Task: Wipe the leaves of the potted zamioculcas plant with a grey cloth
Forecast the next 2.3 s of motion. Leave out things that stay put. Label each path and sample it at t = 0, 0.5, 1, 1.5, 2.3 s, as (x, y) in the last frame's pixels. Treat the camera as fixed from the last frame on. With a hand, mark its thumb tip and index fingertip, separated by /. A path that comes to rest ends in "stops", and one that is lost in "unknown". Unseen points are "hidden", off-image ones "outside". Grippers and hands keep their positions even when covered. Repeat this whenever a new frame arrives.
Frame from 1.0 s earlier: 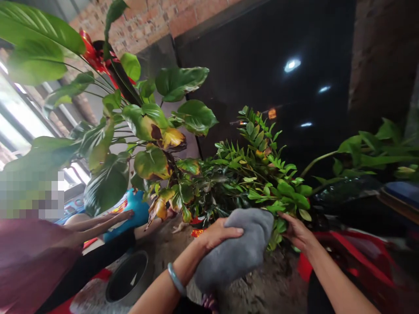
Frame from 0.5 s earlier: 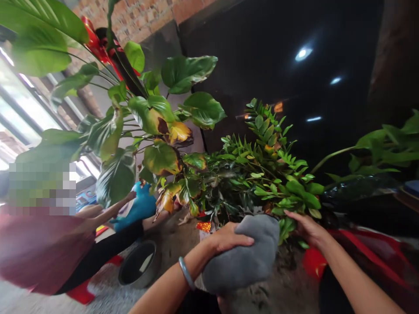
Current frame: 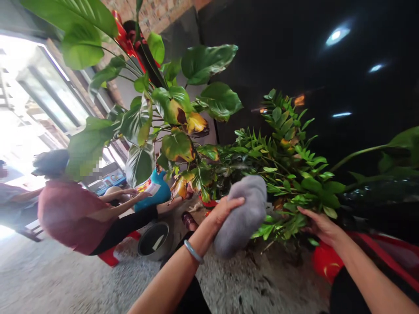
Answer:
grey cloth: (242, 215) (226, 204) (221, 196) (231, 191) (239, 197)
left hand: (244, 202)/(246, 202) (227, 192)/(229, 193) (224, 188)/(225, 191) (235, 183)/(234, 187) (240, 187)/(243, 187)
right hand: (293, 210)/(296, 209) (286, 205)/(288, 204) (295, 206)/(295, 203) (297, 207)/(298, 205) (305, 210)/(304, 208)

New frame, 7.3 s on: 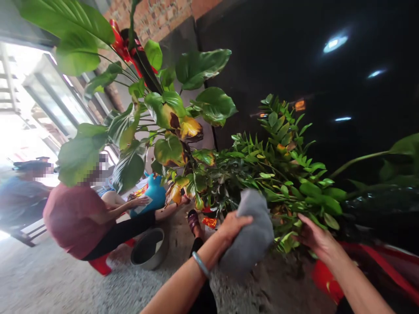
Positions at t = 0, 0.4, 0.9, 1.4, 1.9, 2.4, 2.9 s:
grey cloth: (249, 234) (228, 203) (210, 204) (197, 194) (194, 219) (210, 271) (220, 258)
left hand: (256, 219)/(252, 219) (230, 197)/(230, 197) (210, 197)/(211, 196) (196, 187)/(198, 188) (196, 201)/(200, 200) (214, 241)/(218, 238) (222, 229)/(224, 228)

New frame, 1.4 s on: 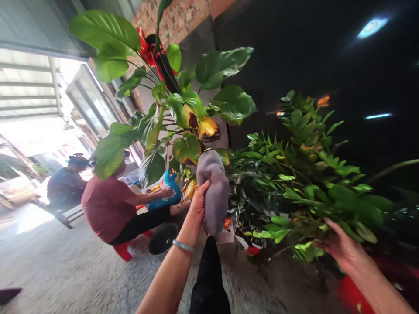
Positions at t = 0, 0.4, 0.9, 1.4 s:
grey cloth: (213, 191) (211, 215) (226, 268) (236, 258)
left hand: (212, 184)/(215, 185) (213, 198)/(216, 198) (230, 239)/(233, 237) (239, 228)/(240, 228)

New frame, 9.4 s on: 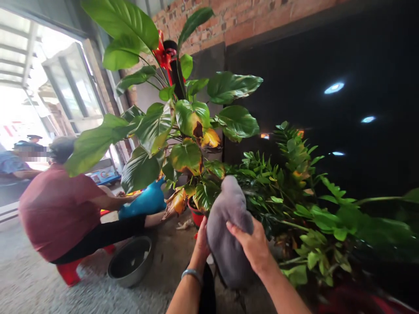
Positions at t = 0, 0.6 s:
grey cloth: (230, 231) (247, 228)
right hand: (228, 226)/(229, 222) (245, 220)/(245, 224)

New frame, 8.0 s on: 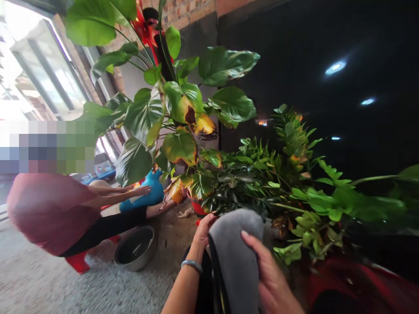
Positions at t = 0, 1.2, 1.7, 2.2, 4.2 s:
grey cloth: (236, 260) (255, 270) (253, 285) (243, 281) (264, 261)
left hand: (215, 214)/(215, 214) (253, 274)/(252, 262) (250, 265)/(243, 262) (239, 265)/(234, 260) (267, 258)/(272, 244)
right hand: (240, 231)/(236, 233) (250, 281)/(248, 262) (318, 287)/(308, 265) unknown

